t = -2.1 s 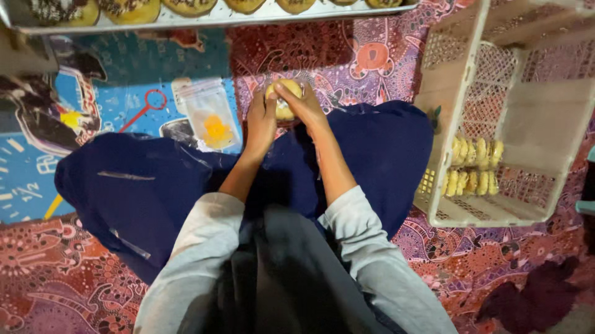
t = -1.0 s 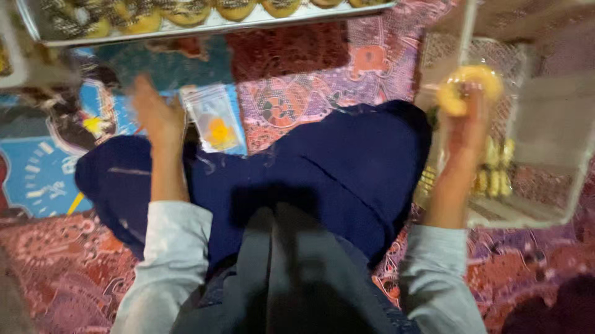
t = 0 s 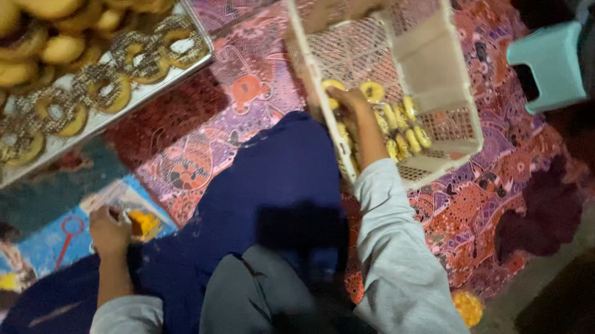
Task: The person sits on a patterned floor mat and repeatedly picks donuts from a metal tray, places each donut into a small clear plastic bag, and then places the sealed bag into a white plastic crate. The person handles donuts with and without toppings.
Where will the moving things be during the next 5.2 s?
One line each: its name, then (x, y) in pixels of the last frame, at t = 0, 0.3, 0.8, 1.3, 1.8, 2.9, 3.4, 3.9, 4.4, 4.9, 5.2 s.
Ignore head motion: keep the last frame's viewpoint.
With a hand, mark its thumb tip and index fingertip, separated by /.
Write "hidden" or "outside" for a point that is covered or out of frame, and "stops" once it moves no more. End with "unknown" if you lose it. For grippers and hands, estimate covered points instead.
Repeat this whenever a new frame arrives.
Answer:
bagged yellow donut: (333, 93) (328, 88) (328, 86) (334, 109) (334, 109) (334, 109) hidden hidden hidden hidden hidden
clear plastic bag with yellow logo: hidden hidden hidden hidden hidden (91, 226) (5, 221) outside outside outside outside
left hand: (121, 210)/(118, 212) (121, 207)/(117, 211) (118, 202)/(114, 208) (119, 203)/(116, 209) (121, 207)/(118, 211) (92, 217)/(33, 209) (58, 221)/(52, 222) outside outside outside (49, 265)/outside
right hand: (331, 88)/(336, 88) (320, 91)/(341, 82) (317, 88)/(331, 78) (327, 87)/(328, 77) (368, 89)/(391, 79) (116, 206)/(100, 197) (70, 221)/(37, 216) (8, 196)/outside (1, 64)/outside (36, 221)/outside (27, 228)/outside

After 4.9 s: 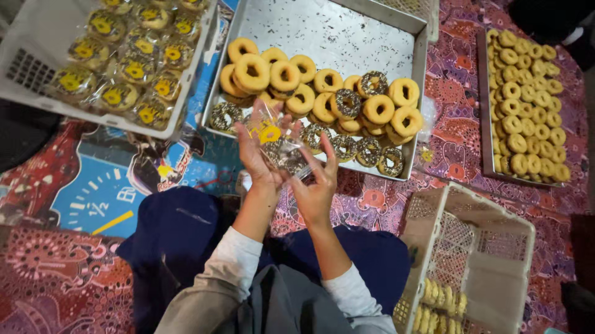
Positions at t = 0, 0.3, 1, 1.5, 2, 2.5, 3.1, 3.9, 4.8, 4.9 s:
chocolate sprinkle donut: (286, 155) (281, 151) (182, 245) (176, 238) (207, 240) (222, 212) hidden hidden (287, 206) (287, 206)
clear plastic bag with yellow logo: (274, 141) (278, 142) (192, 233) (183, 230) (209, 233) (223, 213) hidden hidden (287, 206) (287, 206)
chocolate sprinkle donut: (284, 75) (284, 75) hidden hidden hidden hidden hidden hidden (208, 148) (204, 137)
clear plastic bag with yellow logo: hidden hidden hidden hidden hidden hidden (253, 175) (228, 150) (206, 141) (209, 134)
left hand: (245, 129)/(269, 108) (294, 200)/(266, 159) (178, 229)/(181, 220) (164, 232)/(170, 223) (175, 230)/(185, 227) (213, 225)/(209, 227) (255, 190)/(253, 183) (225, 150)/(215, 136) (179, 145)/(195, 123) (200, 149)/(201, 128)
right hand: (287, 170)/(301, 144) (285, 171)/(292, 137) (186, 237)/(181, 230) (220, 223)/(214, 204) (209, 212)/(203, 215) (239, 210)/(246, 205) (267, 176)/(273, 171) (244, 175)/(244, 166) (214, 165)/(223, 136) (212, 155)/(224, 126)

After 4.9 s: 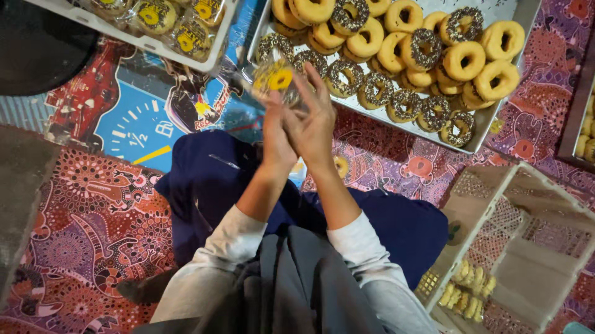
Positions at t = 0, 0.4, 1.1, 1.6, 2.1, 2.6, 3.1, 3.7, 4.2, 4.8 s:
chocolate sprinkle donut: (275, 83) (250, 166) (244, 178) (238, 183) (240, 176) (233, 187) (261, 163) hidden hidden (345, 175)
clear plastic bag with yellow logo: (275, 81) (253, 161) (243, 169) (240, 175) (238, 169) (231, 179) (261, 164) hidden hidden (345, 175)
chocolate sprinkle donut: (350, 14) hidden hidden hidden hidden hidden hidden hidden hidden (348, 39)
clear plastic bag with yellow logo: hidden hidden hidden hidden hidden hidden hidden (302, 147) (309, 142) (258, 100)
left hand: (264, 97)/(263, 72) (246, 164)/(248, 160) (226, 174)/(230, 167) (210, 168)/(226, 163) (224, 169)/(222, 160) (204, 177)/(210, 178) (247, 170)/(246, 172) (301, 152)/(302, 146) (301, 128)/(300, 119) (241, 93)/(246, 91)
right hand: (278, 106)/(295, 73) (266, 162)/(264, 149) (262, 150)/(266, 141) (255, 172)/(244, 167) (249, 154)/(246, 168) (244, 163)/(238, 166) (283, 166)/(284, 163) (331, 145)/(345, 134) (322, 148)/(324, 136) (333, 63)/(371, 43)

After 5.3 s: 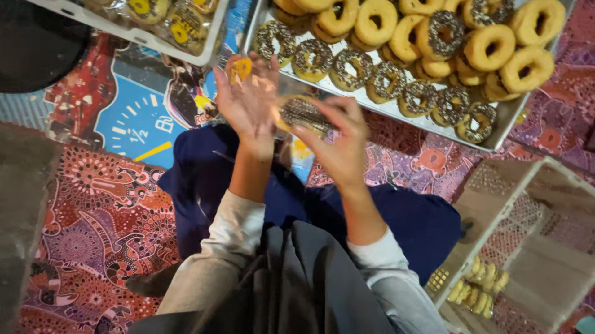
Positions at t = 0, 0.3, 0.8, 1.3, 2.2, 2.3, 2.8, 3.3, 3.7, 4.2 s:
chocolate sprinkle donut: (301, 114) (291, 87) (234, 188) (240, 175) (240, 169) (254, 163) (363, 155) (361, 156) (547, 248) (499, 242)
clear plastic bag with yellow logo: (244, 76) (283, 75) (234, 174) (237, 169) (236, 160) (253, 162) (361, 156) (360, 156) (546, 247) (499, 242)
left hand: (217, 72)/(238, 59) (288, 119)/(267, 80) (218, 162)/(225, 158) (227, 168)/(229, 158) (214, 167)/(213, 173) (235, 170)/(232, 175) (339, 151)/(345, 144) (328, 150)/(331, 149) (293, 121)/(288, 107) (287, 118)/(291, 112)
right hand: (298, 127)/(312, 95) (281, 99)/(297, 57) (237, 170)/(248, 166) (251, 140)/(244, 121) (258, 160)/(262, 162) (269, 162)/(273, 165) (361, 153)/(369, 149) (347, 155)/(353, 147) (517, 248)/(533, 255) (488, 222)/(496, 217)

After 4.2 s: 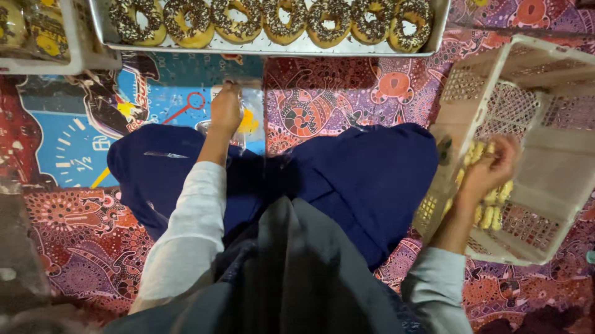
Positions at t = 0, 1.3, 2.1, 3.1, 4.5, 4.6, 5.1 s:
chocolate sprinkle donut: hidden outside (140, 50) (95, 93) (125, 211) (126, 220) (138, 211)
clear plastic bag with yellow logo: (244, 111) outside outside outside (43, 244) (54, 238) (51, 238)
left hand: (235, 99)/(238, 91) (152, 85)/(163, 34) (92, 74)/(100, 50) (114, 99)/(104, 69) (154, 170)/(161, 164) (152, 174)/(162, 170) (161, 175)/(165, 169)
right hand: (478, 147)/(486, 139) (172, 91)/(150, 54) (177, 64)/outside (164, 109)/(158, 75) (176, 167)/(176, 162) (170, 180)/(177, 178) (173, 154)/(148, 140)

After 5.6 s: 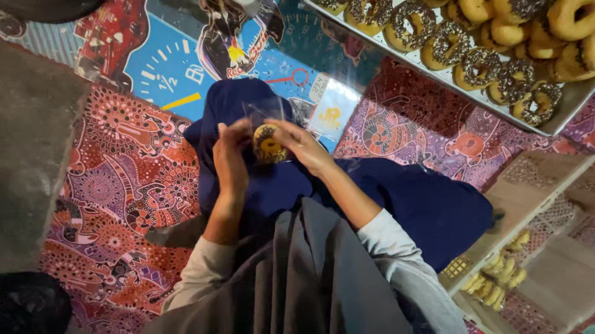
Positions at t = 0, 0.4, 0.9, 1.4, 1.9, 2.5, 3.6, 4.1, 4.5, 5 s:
chocolate sprinkle donut: (270, 143) (257, 117) (342, 95) (370, 125) stops
clear plastic bag with yellow logo: (267, 133) (255, 111) (341, 95) (370, 125) stops
chocolate sprinkle donut: hidden hidden hidden hidden hidden hidden (298, 97) (257, 148) (259, 137) (265, 149)
clear plastic bag with yellow logo: hidden hidden hidden (338, 87) (338, 83) (257, 23) (284, 86) (258, 127) (261, 125) (258, 138)
left hand: (229, 123)/(243, 117) (230, 122)/(234, 125) (322, 106)/(320, 99) (335, 93)/(337, 84) (335, 77)/(338, 65) (223, 8)/(245, 9) (296, 114)/(294, 101) (241, 121)/(246, 115) (239, 123)/(241, 113) (220, 122)/(238, 119)
right hand: (276, 130)/(268, 120) (279, 110)/(276, 112) (343, 96)/(345, 90) (355, 83)/(364, 81) (345, 86)/(351, 64) outside (300, 105)/(296, 81) (260, 131)/(261, 123) (298, 95)/(295, 84) (272, 125)/(263, 122)

